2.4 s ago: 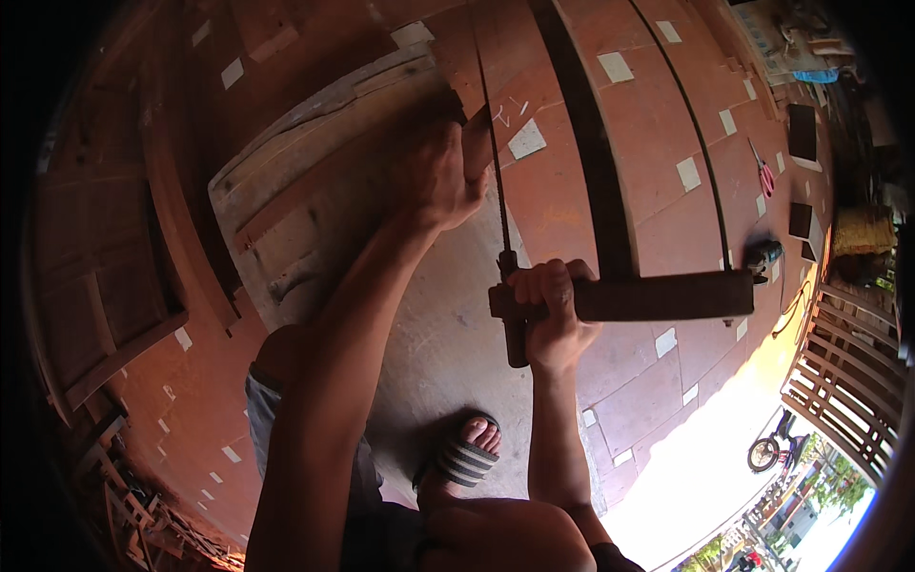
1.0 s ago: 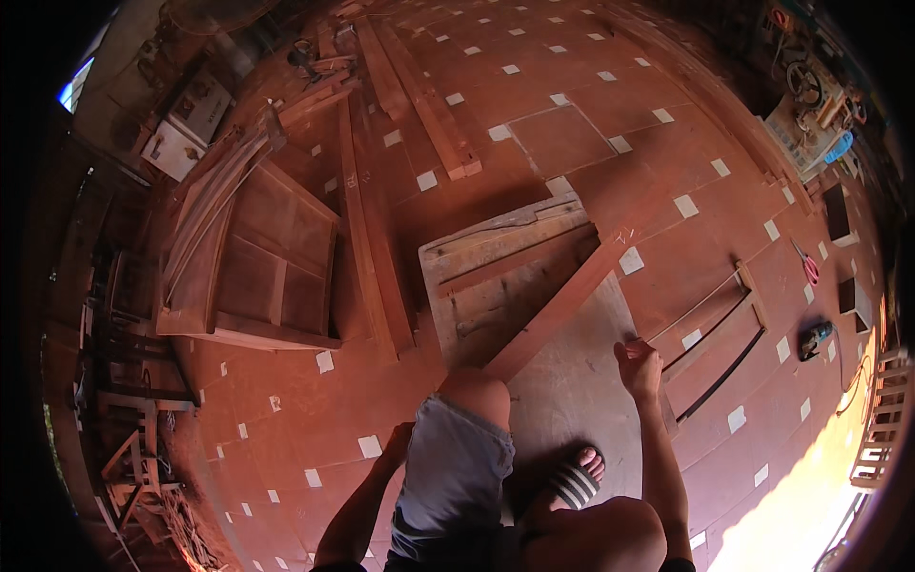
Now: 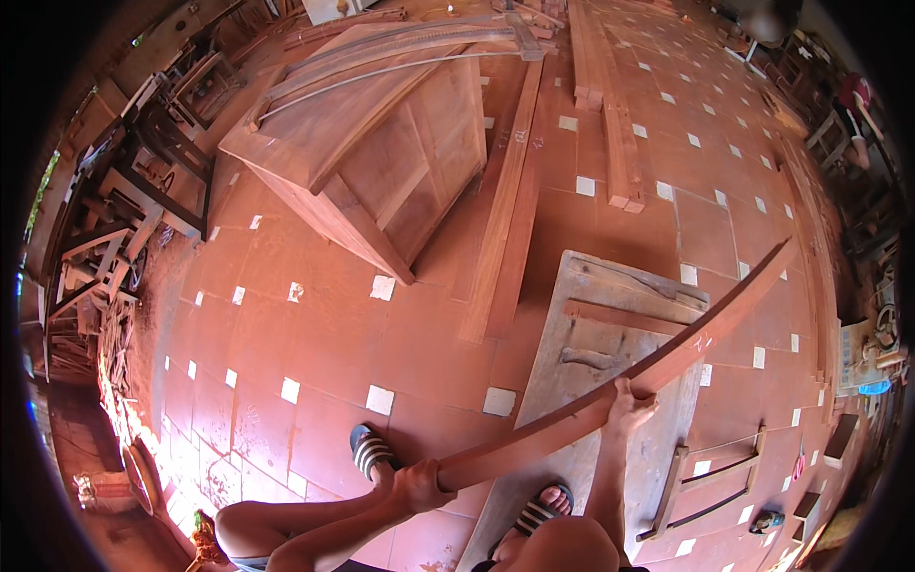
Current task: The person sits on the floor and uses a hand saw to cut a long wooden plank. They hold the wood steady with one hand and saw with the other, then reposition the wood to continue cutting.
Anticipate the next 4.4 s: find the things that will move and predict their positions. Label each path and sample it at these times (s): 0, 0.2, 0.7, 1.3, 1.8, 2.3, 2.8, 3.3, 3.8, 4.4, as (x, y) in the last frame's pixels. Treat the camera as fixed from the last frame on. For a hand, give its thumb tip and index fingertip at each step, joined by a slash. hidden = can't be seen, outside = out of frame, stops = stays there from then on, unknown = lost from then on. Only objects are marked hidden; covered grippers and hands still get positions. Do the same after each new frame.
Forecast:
small wooden frame saw with dark blade: (711, 476) (711, 476) (711, 476) (711, 476) (711, 476) (711, 476) (721, 476) (716, 480) (748, 482) (745, 274)
long wooden plank with chalk mark: (643, 379) (569, 313) (468, 274) (459, 265) (466, 181) (505, 153) stops
left hand: (455, 488)/(436, 471) (422, 499)/(393, 474) (424, 506)/(397, 497) (412, 463)/(390, 458) (431, 285)/(419, 294) (496, 271)/(474, 255) (618, 242)/(617, 207) (705, 283)/(706, 258) (638, 357)/(640, 339) (705, 346)/(708, 344)
right hand: (618, 377)/(642, 386) (529, 335)/(561, 329) (436, 315)/(470, 297) (435, 299)/(466, 279) (604, 458)/(622, 445) (642, 506)/(663, 504) (652, 493)/(656, 502) (647, 502)/(654, 509) (700, 534)/(704, 533) (763, 349)/(763, 338)

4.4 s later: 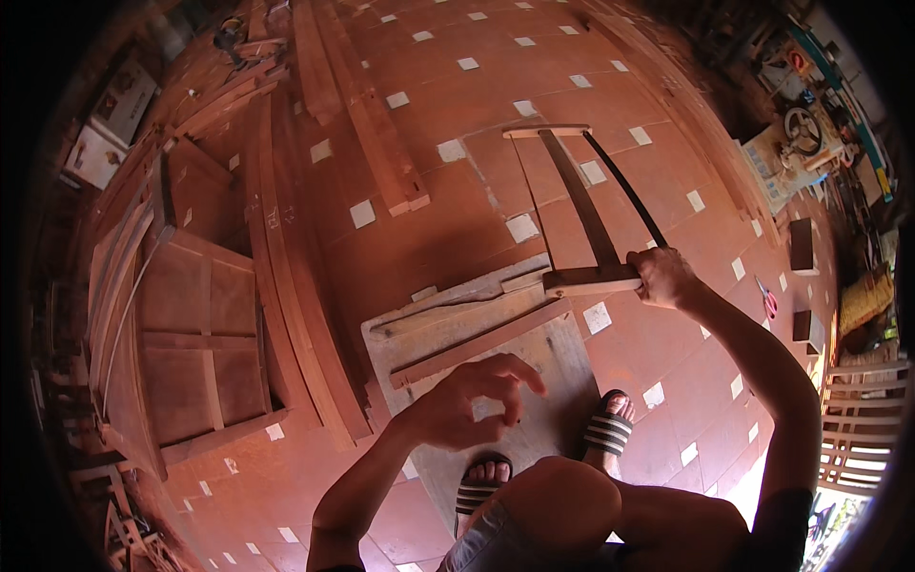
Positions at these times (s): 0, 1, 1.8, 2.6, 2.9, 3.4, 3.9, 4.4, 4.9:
small wooden frame saw with dark blade: (579, 200) (471, 145) (460, 148) (426, 132) (290, 185) (266, 226) stops
large wooden frame saw: (117, 272) (117, 272) (117, 272) (117, 272) (117, 272) (117, 272) (117, 272) (129, 342) (412, 136)
left hand: (507, 426)/(509, 424) (535, 539)/(547, 526) (434, 407)/(441, 396) (334, 382)/(300, 384) unknown
right hand: (641, 283)/(636, 269) (537, 238)/(532, 225) (495, 204)/(510, 197) (485, 193)/(506, 187) (318, 234)/(342, 228) (256, 240)/(259, 239) (193, 227)/(153, 221) (190, 313)/(176, 305) (537, 255)/(551, 273)

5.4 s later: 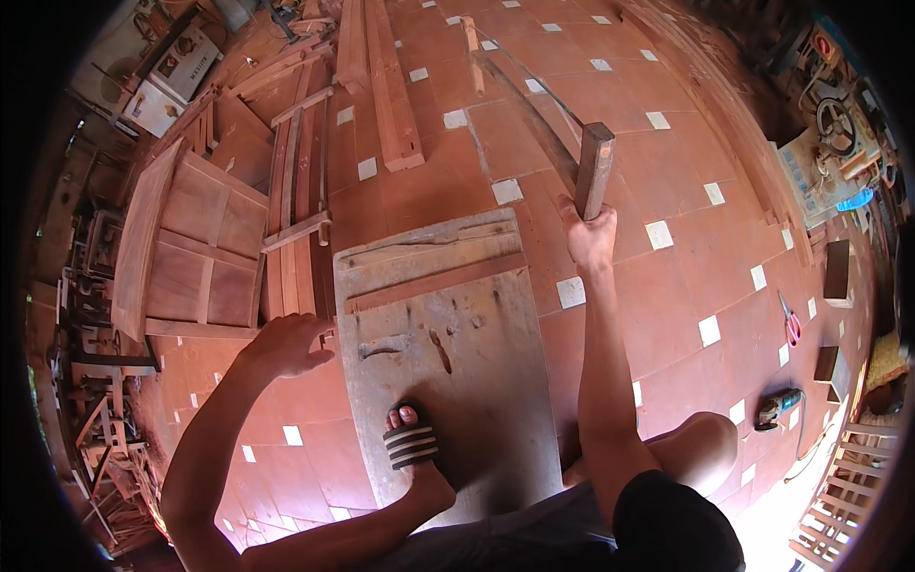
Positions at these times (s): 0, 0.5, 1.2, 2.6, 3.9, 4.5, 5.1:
large wooden frame saw: (536, 122) (546, 149) (547, 163) (556, 179) (612, 195) (595, 197) (579, 208)
short reddish wooden strip: (436, 282) (436, 282) (436, 282) (416, 271) (446, 251) (439, 246) (453, 253)
left hand: (328, 358)/(327, 326) (364, 363)/(363, 337) (330, 370)/(325, 332) (380, 249)/(384, 255) (463, 255)/(465, 237) (492, 241)/(487, 236) (515, 247)/(520, 228)
right hand: (562, 200)/(572, 224) (580, 212)/(592, 236) (563, 209)/(567, 230) (585, 247)/(592, 264) (622, 259)/(624, 279) (612, 268)/(618, 284) (601, 291)/(597, 305)

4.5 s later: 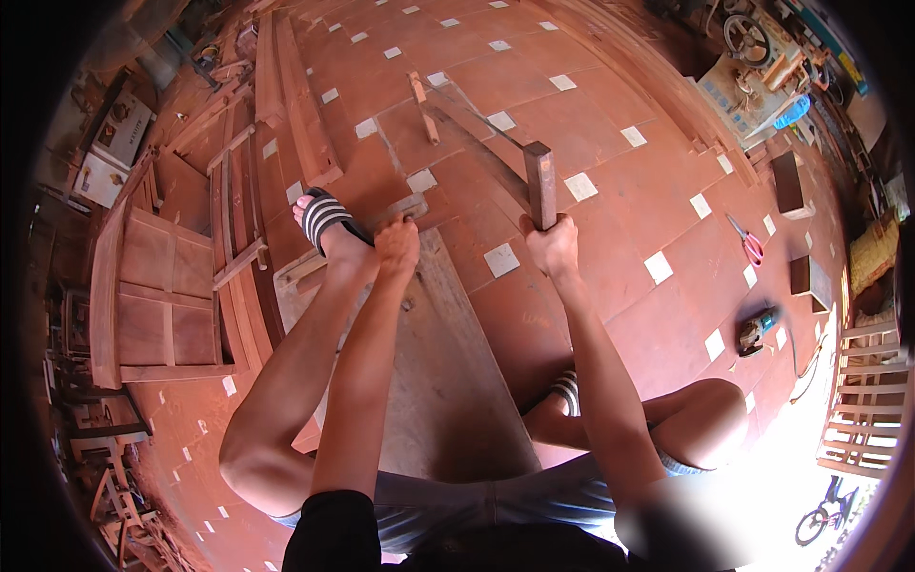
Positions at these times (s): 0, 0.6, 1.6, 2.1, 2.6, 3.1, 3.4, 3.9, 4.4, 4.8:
large wooden frame saw: (483, 154) (475, 165) (486, 205) (483, 203) (493, 218) (486, 212) (480, 191) (503, 221) (490, 204) (507, 135)
left hand: (414, 228)/(410, 226) (437, 229)/(438, 210) stops
right hand: (523, 220)/(537, 235) (512, 241)/(513, 257) (514, 310)/(522, 326) (518, 320)/(526, 336) (534, 353)/(540, 369) (528, 333)/(534, 353) (510, 288)/(518, 303) (546, 352)/(551, 375) (527, 320)/(531, 339) (499, 165)/(505, 205)

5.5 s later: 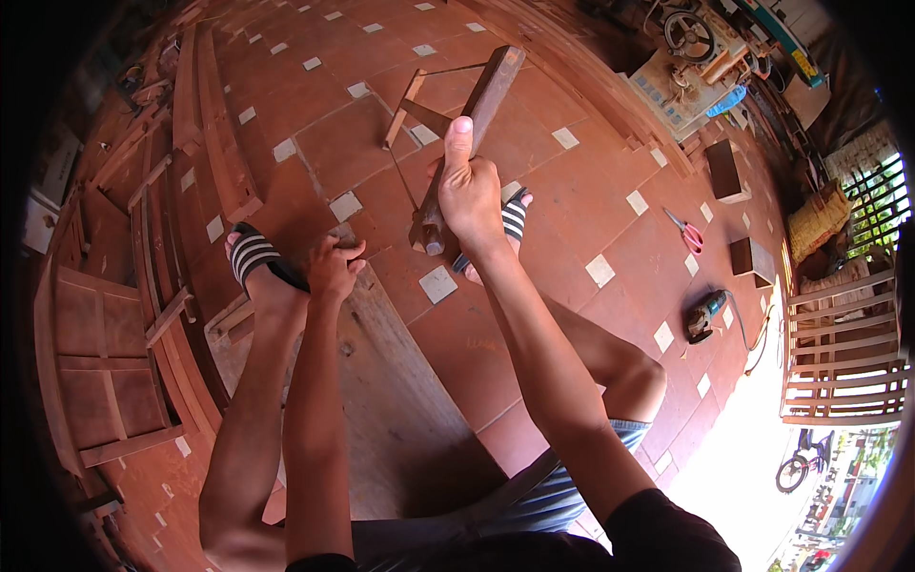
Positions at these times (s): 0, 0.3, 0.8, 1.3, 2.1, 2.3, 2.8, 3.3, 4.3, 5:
large wooden frame saw: (436, 123) (432, 130) (474, 228) (478, 231) (477, 233) (496, 240) (475, 224) (421, 212) (409, 220) (409, 229)
short reddish wooden strip: (300, 293) (324, 285) (324, 285) (324, 285) (324, 285) (324, 285) (324, 285) (297, 295) stops
left hand: (361, 262)/(362, 245) (375, 246)/(371, 240) (470, 315)/(472, 317) (491, 337)/(493, 357) (505, 341)/(507, 348) (501, 342)/(506, 349) (499, 326)/(492, 338) (364, 264)/(354, 250) (370, 257)/(363, 240) (371, 254)/(350, 230)
right hand: (462, 116)/(436, 185) (460, 142)/(436, 199) (463, 345)/(467, 360) (460, 375)/(478, 373) (480, 364)/(482, 363) (474, 365)/(484, 367) (503, 320)/(499, 322) (468, 296)/(474, 303) (450, 319)/(459, 334) (453, 324)/(462, 340)

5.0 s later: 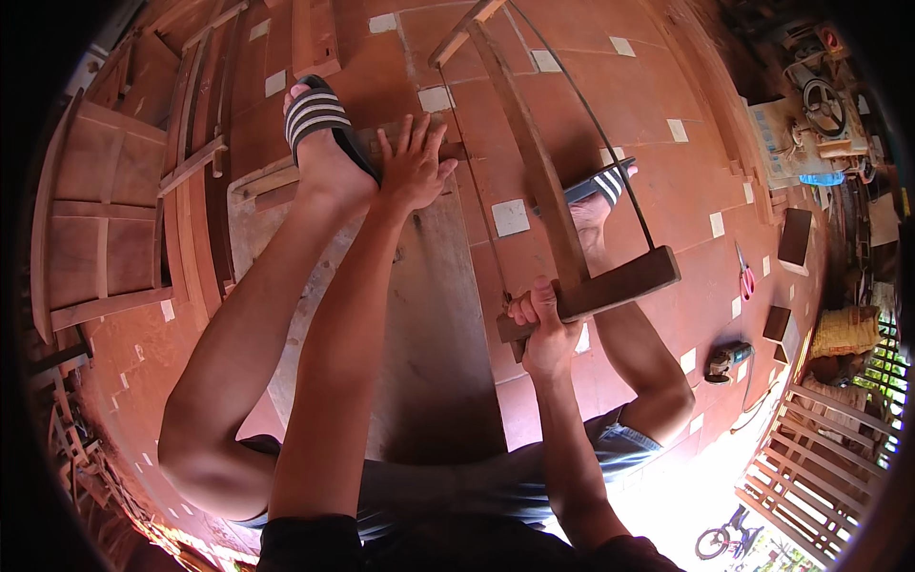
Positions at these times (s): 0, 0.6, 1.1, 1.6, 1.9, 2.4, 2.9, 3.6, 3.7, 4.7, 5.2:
large wooden frame saw: (532, 150) (541, 179) (528, 131) (541, 188) (518, 123) (549, 192) (545, 180) (536, 180) (550, 190) (523, 130) (530, 155)
left hand: (454, 160)/(440, 125) (453, 160)/(450, 139) (454, 159)/(455, 139) unknown
right hand: (543, 275)/(541, 296) (550, 339)/(546, 354) (523, 261)/(522, 278) (544, 347)/(538, 368) (518, 231)/(521, 248) (557, 362)/(555, 378) (561, 347)/(558, 372) (547, 307)/(549, 331) (556, 344)/(556, 368) (525, 234)/(522, 253) (522, 269)/(522, 288)

